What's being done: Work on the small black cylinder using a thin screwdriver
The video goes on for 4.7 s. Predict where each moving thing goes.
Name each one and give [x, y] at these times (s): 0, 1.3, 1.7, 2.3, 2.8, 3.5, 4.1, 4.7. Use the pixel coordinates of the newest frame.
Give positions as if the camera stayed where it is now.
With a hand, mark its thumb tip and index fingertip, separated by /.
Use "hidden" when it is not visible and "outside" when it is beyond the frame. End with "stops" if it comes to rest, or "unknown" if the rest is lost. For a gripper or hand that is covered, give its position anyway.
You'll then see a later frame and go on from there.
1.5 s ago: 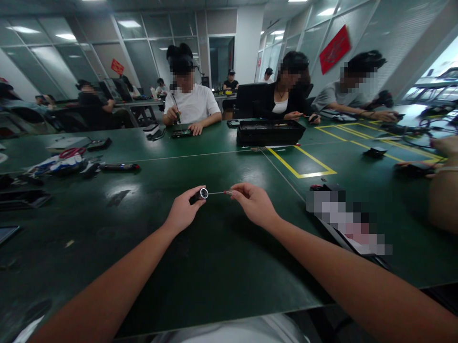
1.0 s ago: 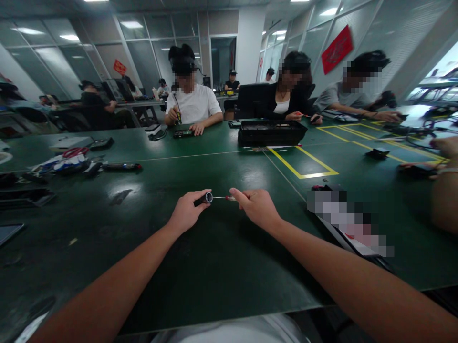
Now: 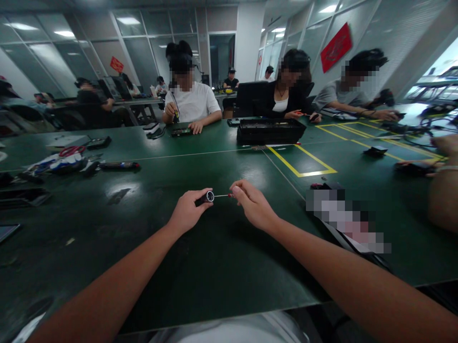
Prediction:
thin red-handled screwdriver: [230, 195] [234, 187] [232, 192] [232, 193] [230, 190] [237, 187] stops
right hand: [234, 189]/[230, 192] [239, 180]/[236, 184] [235, 182]/[244, 201] [237, 185]/[233, 188] [235, 186]/[233, 184] [243, 176]/[240, 184] [239, 180]/[235, 184] [241, 183]/[236, 185]

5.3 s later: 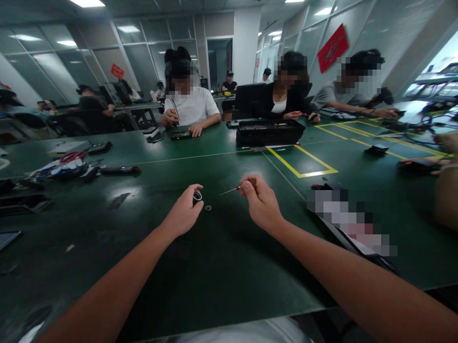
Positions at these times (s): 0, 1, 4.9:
thin red-handled screwdriver: [237, 189] [236, 190] [263, 186]
left hand: [203, 201]/[203, 187] [203, 200]/[206, 197] unknown
right hand: [245, 182]/[240, 184] [243, 183]/[239, 186] [264, 176]/[263, 183]

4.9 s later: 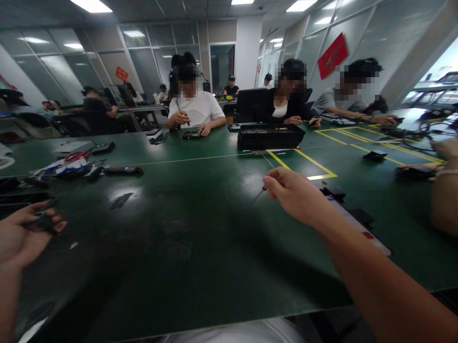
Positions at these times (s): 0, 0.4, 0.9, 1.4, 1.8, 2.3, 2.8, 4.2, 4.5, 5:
small black cylinder with silver rim: hidden [153, 192] [200, 201] [203, 202] [203, 202] [204, 202] [205, 203] [209, 203] stops
thin red-handled screwdriver: [264, 189] [232, 195] [231, 193] [228, 195] [228, 198] [228, 196] [229, 200] [233, 198] [231, 197] [233, 193]
right hand: [265, 178]/[264, 186] [233, 187]/[231, 192] [238, 188]/[234, 186] [234, 193]/[231, 190] [232, 193]/[237, 205] [232, 197]/[230, 197] [233, 197]/[229, 193] [235, 187]/[241, 203] [234, 194]/[230, 194] [238, 186]/[236, 189]

